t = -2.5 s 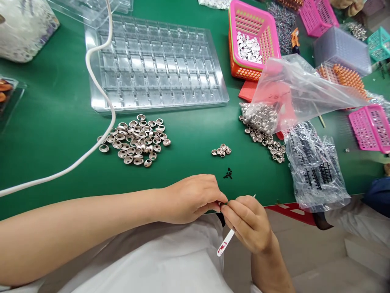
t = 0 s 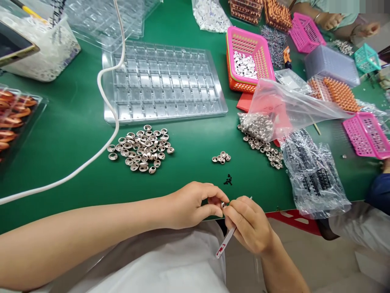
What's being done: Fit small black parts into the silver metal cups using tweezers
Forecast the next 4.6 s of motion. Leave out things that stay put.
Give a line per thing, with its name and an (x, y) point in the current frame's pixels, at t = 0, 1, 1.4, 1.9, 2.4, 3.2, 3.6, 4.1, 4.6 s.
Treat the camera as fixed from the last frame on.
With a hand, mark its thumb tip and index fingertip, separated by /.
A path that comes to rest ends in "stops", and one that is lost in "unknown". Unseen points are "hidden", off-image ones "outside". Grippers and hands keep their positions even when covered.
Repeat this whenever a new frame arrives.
metal tweezers: (233, 229) (235, 231) (232, 231) (232, 237) (232, 241) (233, 242) (232, 239) (244, 238) (233, 238)
left hand: (222, 211)/(228, 207) (223, 208)/(227, 207) (223, 208)/(228, 209) (221, 211)/(228, 214) (220, 212)/(228, 217) (220, 212)/(228, 215) (220, 210)/(227, 213) (226, 212)/(230, 208) (226, 213)/(226, 209)
right hand: (229, 217)/(220, 212) (230, 217)/(225, 211) (231, 223)/(221, 215) (236, 231)/(221, 216) (233, 232)/(220, 222) (234, 231)/(221, 224) (235, 230)/(220, 220) (229, 209)/(232, 209) (229, 216)/(223, 214)

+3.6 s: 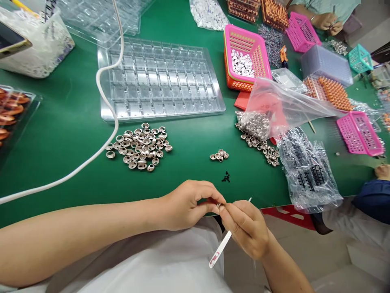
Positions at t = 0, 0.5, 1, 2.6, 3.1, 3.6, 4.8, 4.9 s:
metal tweezers: (230, 233) (242, 232) (231, 232) hidden hidden hidden (247, 192) (248, 192)
silver metal cup: (219, 206) (223, 201) (221, 201) hidden hidden (217, 191) hidden hidden
right hand: (233, 224)/(218, 215) (227, 204)/(230, 205) (227, 211)/(222, 209) unknown

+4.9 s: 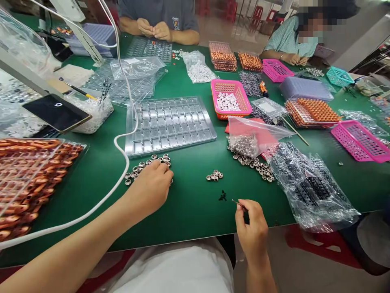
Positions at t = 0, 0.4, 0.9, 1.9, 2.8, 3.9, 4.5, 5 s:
metal tweezers: (244, 209) (251, 203) (247, 195) (248, 187) stops
black plastic strip of small parts: hidden hidden hidden hidden hidden (208, 195) (206, 197) (203, 189)
black plastic strip of small parts: hidden hidden hidden hidden hidden (212, 215) (206, 220) (254, 212)
left hand: (171, 181)/(172, 182) (180, 180)/(181, 166) (170, 177)/(174, 168) (184, 187)/(193, 183) (211, 194)/(217, 185) (209, 187)/(210, 182) (211, 188)/(209, 185) (211, 187)/(211, 184)
right hand: (241, 208)/(239, 202) (245, 204)/(245, 198) (244, 197)/(245, 189) (339, 217)/(332, 210) (321, 201)/(320, 197) (220, 213)/(212, 214) (212, 215)/(209, 213) (260, 213)/(254, 210)

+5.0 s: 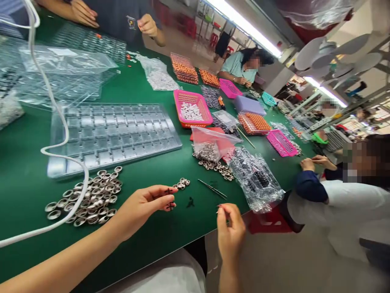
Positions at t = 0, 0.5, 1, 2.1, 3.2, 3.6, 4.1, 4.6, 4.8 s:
black plastic strip of small parts: (169, 199) (172, 198) (173, 200) (178, 212) (176, 204) (177, 204) (179, 208) (175, 208) (174, 206)
black plastic strip of small parts: (219, 210) (267, 192) hidden hidden hidden hidden hidden hidden hidden
left hand: (178, 195)/(178, 193) (179, 194)/(174, 191) (179, 196)/(175, 192) (183, 205)/(181, 208) (178, 199)/(176, 201) (178, 200)/(178, 204) (182, 203)/(180, 204) (181, 200)/(177, 203) (180, 198)/(176, 201)
right hand: (223, 210)/(219, 209) (269, 194)/(266, 194) (261, 189)/(259, 186) (186, 203)/(186, 207) (185, 205)/(183, 205) (182, 200)/(183, 205) (184, 202)/(184, 207) (188, 205)/(187, 210) (190, 207)/(188, 212)

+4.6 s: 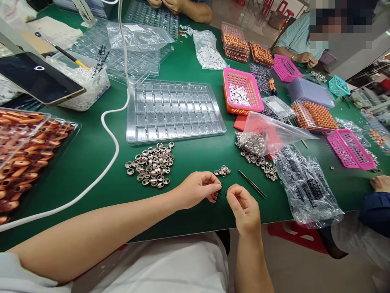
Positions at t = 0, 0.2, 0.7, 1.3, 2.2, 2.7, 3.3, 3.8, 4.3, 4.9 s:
black plastic strip of small parts: (218, 194) (216, 191) (218, 193) (220, 198) (217, 190) (222, 190) (222, 188) (219, 187) (222, 187) (225, 192)
left hand: (226, 188)/(219, 189) (223, 185)/(217, 186) (222, 186)/(218, 188) (227, 191)/(222, 191) (221, 185)/(218, 187) (224, 194)/(221, 194) (224, 194)/(219, 194) (220, 189)/(217, 191) (221, 193)/(220, 192) (225, 200)/(223, 196)

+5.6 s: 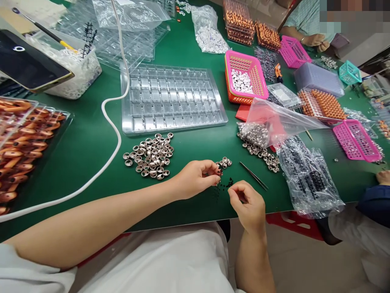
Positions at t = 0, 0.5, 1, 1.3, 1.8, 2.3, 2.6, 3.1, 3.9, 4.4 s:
black plastic strip of small parts: (219, 179) (218, 180) (220, 182) (224, 181) (229, 178) (229, 177) (226, 173) (224, 172) (229, 175) (226, 171)
left hand: (221, 181)/(220, 178) (219, 180)/(218, 176) (221, 181)/(220, 180) (223, 184)/(223, 179) (228, 189)/(226, 181) (228, 192)/(225, 189) (228, 186)/(222, 183) (222, 182)/(221, 182) (225, 187)/(224, 187) (226, 183)/(222, 182)
right hand: (232, 191)/(231, 196) (230, 189)/(228, 193) (224, 193)/(224, 194) (225, 192)/(224, 197) (227, 191)/(226, 194) (227, 190)/(227, 195) (229, 189)/(228, 194) (231, 189)/(226, 188) (227, 187)/(226, 191) (233, 188)/(232, 194)

